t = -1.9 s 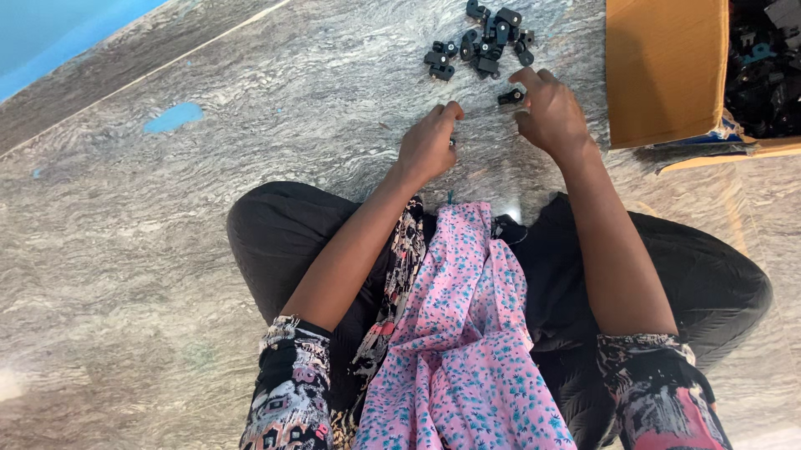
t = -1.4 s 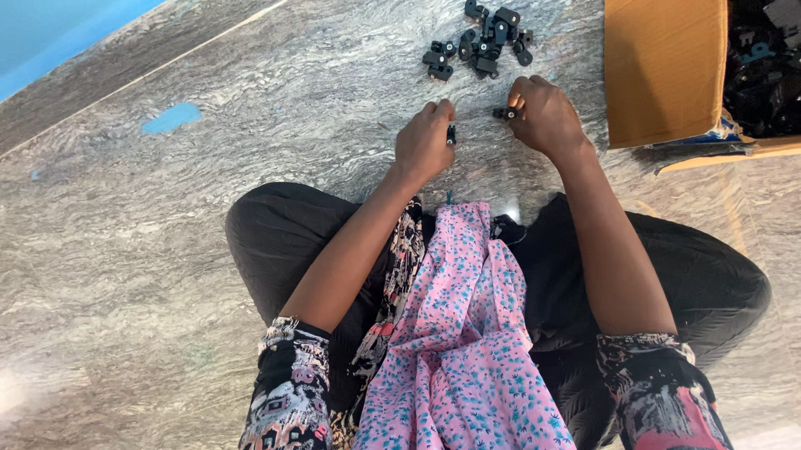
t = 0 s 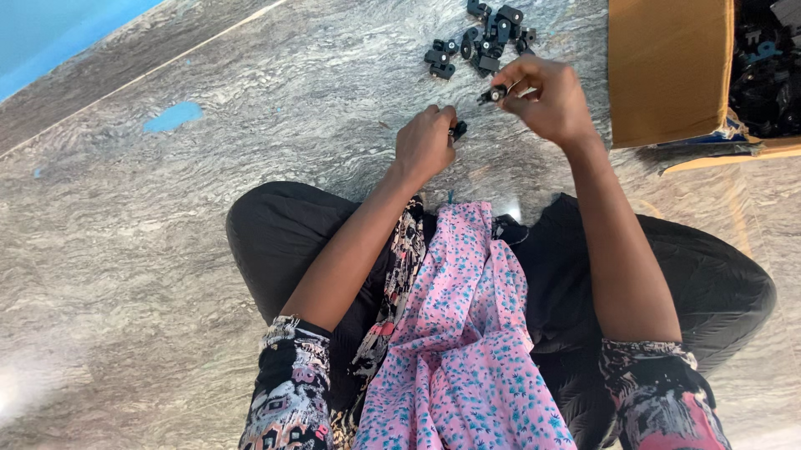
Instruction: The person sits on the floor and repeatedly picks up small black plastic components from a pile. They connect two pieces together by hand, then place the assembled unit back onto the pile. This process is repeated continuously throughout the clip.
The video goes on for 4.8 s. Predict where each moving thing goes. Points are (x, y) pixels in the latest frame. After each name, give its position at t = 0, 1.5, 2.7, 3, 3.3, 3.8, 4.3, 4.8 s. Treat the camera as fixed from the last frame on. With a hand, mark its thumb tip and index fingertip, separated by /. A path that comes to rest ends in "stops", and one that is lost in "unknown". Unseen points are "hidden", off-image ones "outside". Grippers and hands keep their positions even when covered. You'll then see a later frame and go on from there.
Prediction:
small black plastic component: (493, 94) (470, 118) (471, 114) (467, 114) (464, 112) hidden hidden hidden
pile of black plastic components: (483, 41) (483, 41) (483, 41) (483, 41) (483, 41) (483, 41) (483, 41) (465, 31)
left hand: (445, 147)/(450, 126) (465, 130)/(466, 108) (474, 128)/(460, 111) (468, 128)/(459, 112) (465, 123)/(458, 109) (473, 118)/(461, 102) (466, 121)/(457, 106) (457, 114)/(440, 87)
right hand: (502, 95)/(501, 82) (483, 115)/(483, 102) (491, 109)/(484, 98) (490, 111)/(479, 100) (491, 112)/(483, 103) (765, 5)/outside (511, 49)/(523, 34) (430, 42)/(457, 4)

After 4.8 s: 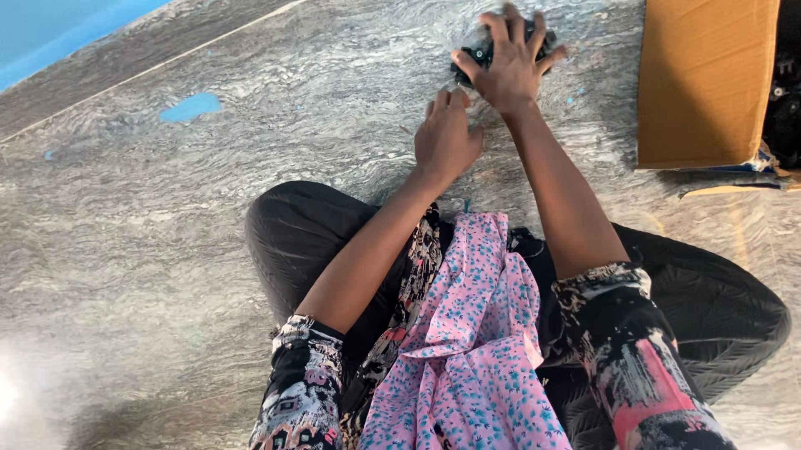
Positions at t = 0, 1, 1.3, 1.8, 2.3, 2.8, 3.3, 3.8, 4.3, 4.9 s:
pile of black plastic components: (494, 53) (479, 115) (487, 143) (513, 147) stops
flat black plastic component: hidden hidden hidden (525, 161) (523, 147) (533, 150) (516, 145) (519, 141) (505, 131) (505, 134)
left hand: (481, 131)/(466, 104) (465, 156)/(456, 123) (465, 158)/(453, 129) (469, 164)/(456, 138) (476, 161)/(460, 148) (461, 157)/(462, 154) (497, 140)/(495, 140) (498, 144)/(499, 141) (492, 138)/(493, 132) (498, 150)/(500, 132)
right hand: (458, 60)/(486, 26) (463, 118)/(463, 90) (484, 139)/(477, 121) (535, 172)/(536, 148) (509, 174)/(540, 137) (518, 164)/(546, 135) (499, 163)/(516, 139) (504, 156)/(516, 135) (519, 132)/(528, 126) (515, 129)/(522, 122)

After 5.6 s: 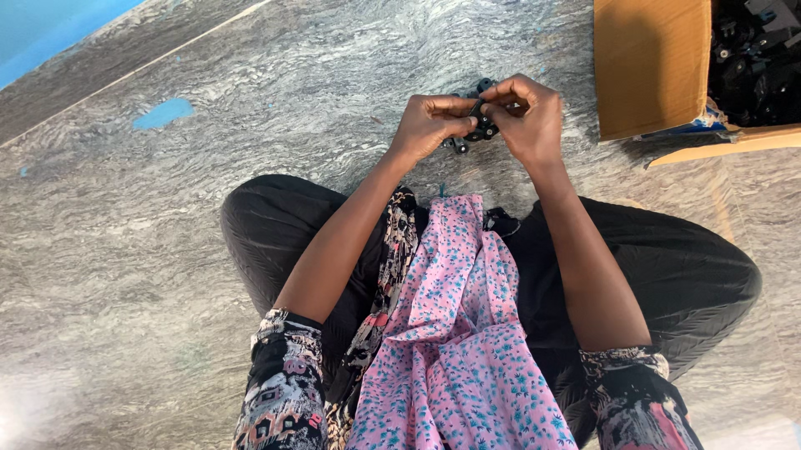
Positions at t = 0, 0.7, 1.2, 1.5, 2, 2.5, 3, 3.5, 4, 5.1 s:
small black plastic component: hidden hidden hidden hidden (497, 127) (497, 124) (497, 122) (489, 117) (481, 109) (480, 110)
left hand: (471, 123)/(474, 105) (471, 119)/(473, 105) (469, 117)/(470, 108) (470, 118)/(469, 105) (461, 110)/(463, 106) (462, 110)/(463, 107) (462, 112)/(462, 108) (464, 117)/(463, 109) (479, 122)/(477, 107) (475, 112)/(472, 102)
right hand: (487, 106)/(488, 95) (483, 110)/(483, 105) (481, 108)/(479, 99) (504, 92)/(499, 85) (752, 50)/(776, 44) (495, 128)/(496, 104) (495, 140)/(499, 112) (487, 131)/(497, 108) (477, 122)/(489, 104) (482, 119)/(484, 101)

